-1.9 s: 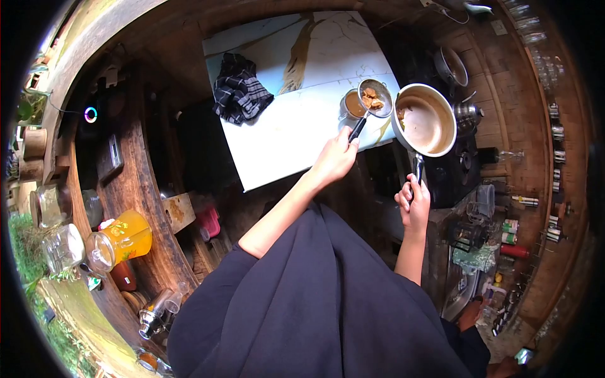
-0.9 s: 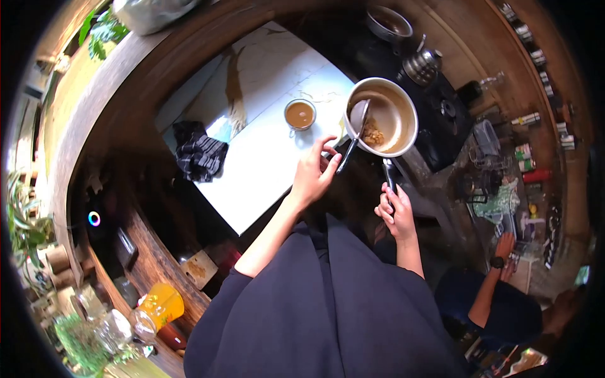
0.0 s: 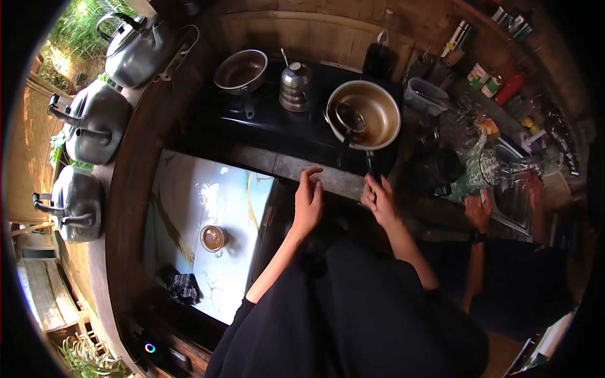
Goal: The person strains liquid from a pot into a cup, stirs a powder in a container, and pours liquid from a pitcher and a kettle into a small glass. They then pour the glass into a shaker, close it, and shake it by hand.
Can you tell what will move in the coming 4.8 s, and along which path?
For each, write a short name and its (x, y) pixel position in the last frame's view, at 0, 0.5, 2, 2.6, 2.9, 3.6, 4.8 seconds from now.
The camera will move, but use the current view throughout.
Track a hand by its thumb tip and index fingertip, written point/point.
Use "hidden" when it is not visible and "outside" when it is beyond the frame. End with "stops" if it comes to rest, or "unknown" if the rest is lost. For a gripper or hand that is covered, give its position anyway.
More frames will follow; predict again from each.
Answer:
small metal strainer with black handle: (350, 120) (354, 94) (362, 93) stops
metal saucepan with black handle: (363, 115) (364, 92) stops
glass cup of coffee: (214, 238) (214, 238) (214, 238) (215, 236) (215, 237) (216, 234) (91, 277)
left hand: (321, 183)/(320, 171) (315, 184)/(315, 176) (287, 216)/(286, 211) (215, 259)/(216, 255) (222, 261)/(223, 256) (216, 274)/(216, 269) (115, 309)/(112, 305)
right hand: (369, 177)/(369, 182) (373, 130)/(370, 134) (296, 188)/(302, 189) (232, 263)/(228, 254) (220, 259)/(222, 253) (225, 240)/(233, 246) (88, 278)/(93, 280)

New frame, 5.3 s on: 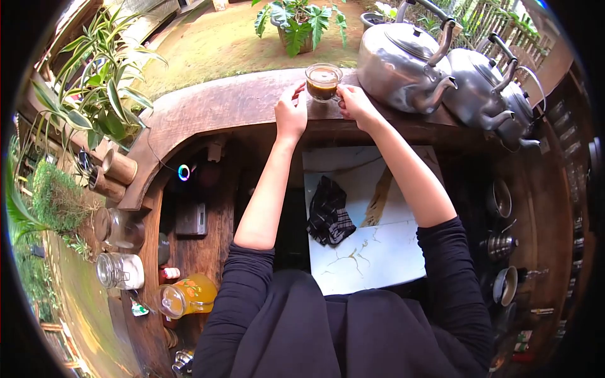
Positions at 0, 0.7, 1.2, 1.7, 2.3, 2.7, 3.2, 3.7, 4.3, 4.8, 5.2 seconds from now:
green and white mottled enamel kettle: (470, 375) (470, 375) (470, 375) (470, 375) (471, 377) (470, 377) outside outside outside outside (273, 366)
left hand: (303, 92)/(302, 82) (303, 98)/(307, 95) (434, 225)/(429, 224) (479, 329)/(471, 331) (463, 373)/(462, 373) (469, 368)/(467, 368) (479, 371)/(478, 372) outside outside outside (243, 375)/(239, 365)
right hand: (338, 85)/(338, 96) (339, 95)/(345, 95) (434, 231)/(440, 233) (466, 350)/(466, 353) outside outside outside outside outside outside (306, 351)/(318, 356)

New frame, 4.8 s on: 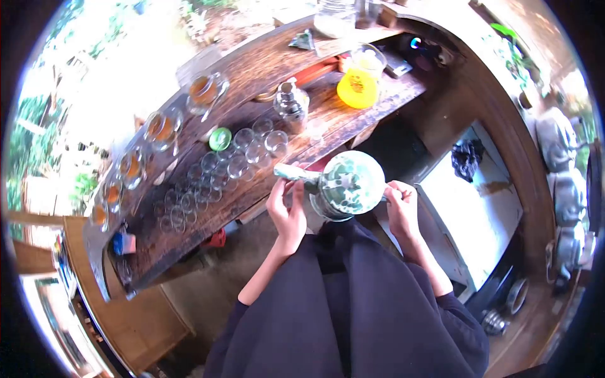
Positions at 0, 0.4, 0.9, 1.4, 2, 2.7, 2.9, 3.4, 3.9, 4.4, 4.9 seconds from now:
green and white mottled enamel kettle: (348, 185) (417, 159) (442, 109) (416, 69) (391, 62) (386, 65) stops
left hand: (298, 181)/(296, 169) (390, 134)/(392, 127) (384, 85)/(387, 91) (371, 88)/(376, 94) (367, 92)/(373, 98) (372, 119)/(372, 117) (370, 139)/(369, 143) (270, 159)/(274, 162) (241, 184)/(246, 188) (242, 184)/(247, 187) (265, 156)/(271, 158)
right hand: (381, 187)/(394, 202) (445, 179)/(449, 193) (466, 122)/(469, 133) (434, 78)/(442, 89) (410, 69)/(416, 76) (408, 77)/(411, 76) (408, 84)/(417, 73) (304, 119)/(310, 97) (278, 119)/(281, 89) (282, 108)/(291, 80) (282, 93)/(291, 75)

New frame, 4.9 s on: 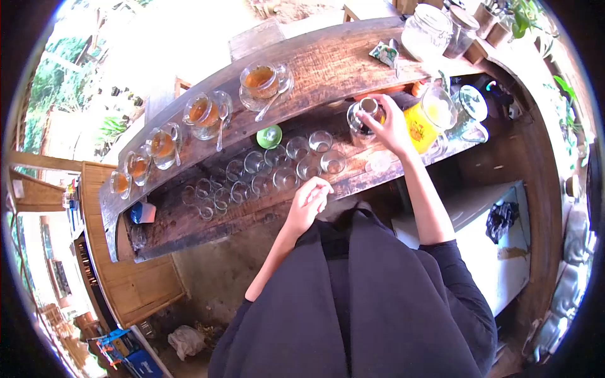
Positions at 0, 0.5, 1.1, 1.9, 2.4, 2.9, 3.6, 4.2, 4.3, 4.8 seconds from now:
steel cocktail shaker cup: (364, 127) (369, 118) (382, 135) (336, 196) (289, 219) (291, 255) (316, 244) (332, 205) (323, 214) (229, 284)
steel cocktail shaker lid: (367, 112) (377, 104) (403, 110) (352, 161) (328, 64) stops
small clear measuring jigger: (377, 163) (377, 163) (377, 163) (377, 163) (377, 163) (377, 163) (377, 163) (379, 164) (377, 168) (251, 239)
left hand: (325, 188)/(330, 191) (355, 160)/(354, 153) (401, 147)/(360, 119) (359, 220)/(328, 184) (308, 242)/(266, 205) (287, 241)/(249, 214) (333, 238)/(255, 182) (363, 209)/(312, 184) (357, 215)/(297, 197) (255, 292)/(213, 283)
right hand: (358, 118)/(371, 97) (369, 110)/(377, 97) (404, 127)/(400, 102) (352, 139)/(326, 146) (319, 57)/(331, 54) (365, 127)/(385, 105) (378, 159)/(388, 139) (372, 172)/(375, 151) (368, 178)/(375, 153) (248, 252)/(240, 236)

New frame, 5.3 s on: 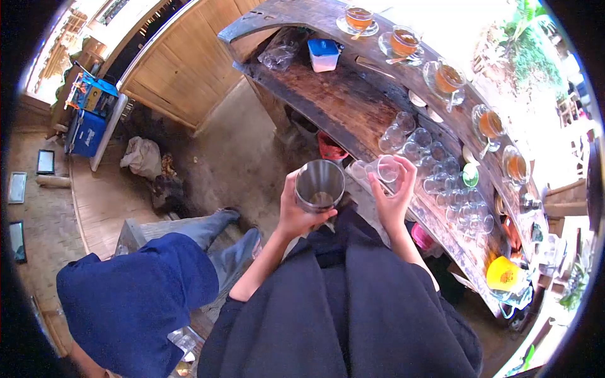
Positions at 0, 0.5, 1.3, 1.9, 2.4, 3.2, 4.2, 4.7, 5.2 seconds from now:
steel cocktail shaker cup: (320, 186) (331, 104) (358, 84) stops
small clear measuring jigger: (384, 170) (374, 103) (381, 96) stops
small plastic container of orange powder: (324, 60) (324, 60) (324, 60) (311, 67) (309, 57) (309, 57) (318, 46) (340, 59) (328, 55)
blue plastic lid: (323, 47) (323, 47) (323, 47) (313, 59) (310, 55) (279, 14) stops
metal spoon: hidden hidden hidden (308, 73) (305, 76) (317, 69) (328, 65) (361, 93) (366, 103)
left hand: (334, 213)/(308, 172) (339, 119)/(323, 90) (318, 71)/(309, 52) (307, 71)/(306, 46) (305, 52)/(313, 48) (276, 12)/(277, 8) (313, 55)/(308, 25) (330, 68)/(331, 34) (321, 65)/(318, 31)
right hand: (370, 175)/(395, 156) (365, 104)/(380, 88) (374, 100)/(392, 85) (334, 70)/(348, 56) (295, 83)/(303, 87) (316, 65)/(316, 67) (335, 52)/(330, 53) (376, 85)/(365, 85) (368, 89)/(364, 92)

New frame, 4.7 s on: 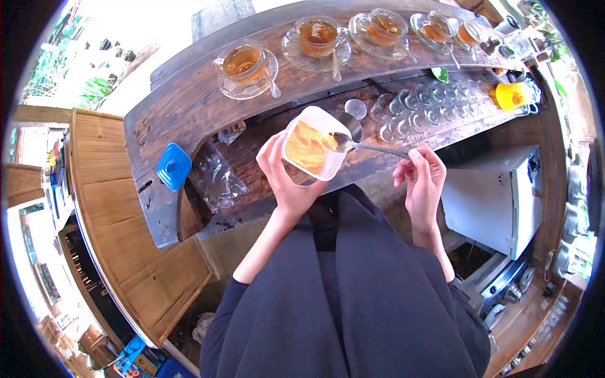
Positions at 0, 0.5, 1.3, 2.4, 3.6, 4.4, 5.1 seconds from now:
steel cocktail shaker cup: (348, 129) (348, 129) (348, 129) (348, 129) (336, 133) (500, 163) (522, 141)
small plastic container of orange powder: (316, 143) (289, 149) (286, 155) (273, 163) stops
blue plastic lid: (174, 166) (174, 166) (174, 166) (173, 167) (267, 160) stops
metal spoon: (367, 146) (362, 138) (302, 169) (276, 141) (276, 141) hidden hidden
left hand: (325, 165)/(283, 136) (304, 168)/(258, 146) (302, 173)/(256, 157) (168, 175)/(162, 169) (357, 149)/(321, 119) (502, 180)/(497, 151) (530, 139)/(529, 125)
right hand: (415, 150)/(406, 161) (392, 149)/(391, 154) (320, 180)/(331, 178) (340, 164)/(343, 167) (398, 169)/(402, 171) (510, 193)/(513, 188) (518, 146)/(524, 138)

